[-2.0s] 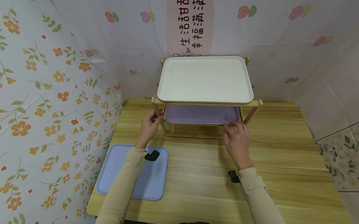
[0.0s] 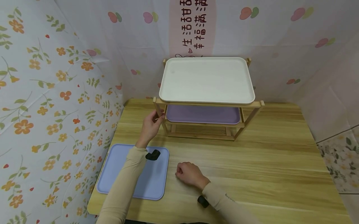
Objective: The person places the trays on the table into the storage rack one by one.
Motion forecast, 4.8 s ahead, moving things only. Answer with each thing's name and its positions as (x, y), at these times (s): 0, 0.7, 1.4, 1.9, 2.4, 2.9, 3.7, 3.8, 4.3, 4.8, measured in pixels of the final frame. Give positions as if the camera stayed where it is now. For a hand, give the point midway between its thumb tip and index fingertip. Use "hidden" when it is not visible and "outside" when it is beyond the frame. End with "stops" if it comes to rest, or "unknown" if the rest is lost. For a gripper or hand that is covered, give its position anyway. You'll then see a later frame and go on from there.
blue tray: (134, 172) (134, 172) (134, 172) (134, 172) (137, 170) (141, 169) (152, 173) (153, 174) (159, 178) (167, 178)
right hand: (179, 175) (169, 183) (169, 182) (169, 184) (169, 183) (174, 179) (181, 181) (182, 181) (189, 182) (198, 181)

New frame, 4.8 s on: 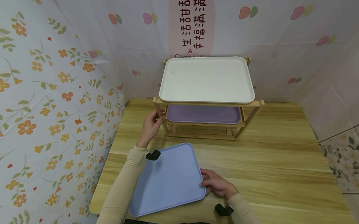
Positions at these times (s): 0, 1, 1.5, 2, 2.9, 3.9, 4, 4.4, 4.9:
blue tray: (167, 178) (186, 168) (195, 164) (201, 156) (202, 147) (202, 136) (202, 136) (203, 135) (202, 133)
right hand: (198, 181) (220, 176) (230, 175) (235, 170) (232, 162) (232, 152) (232, 152) (231, 152) (228, 157)

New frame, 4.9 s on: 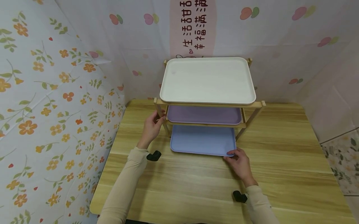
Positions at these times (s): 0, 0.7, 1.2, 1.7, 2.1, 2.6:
right hand: (229, 157) (228, 153) (226, 151) (224, 147) (223, 146) unknown

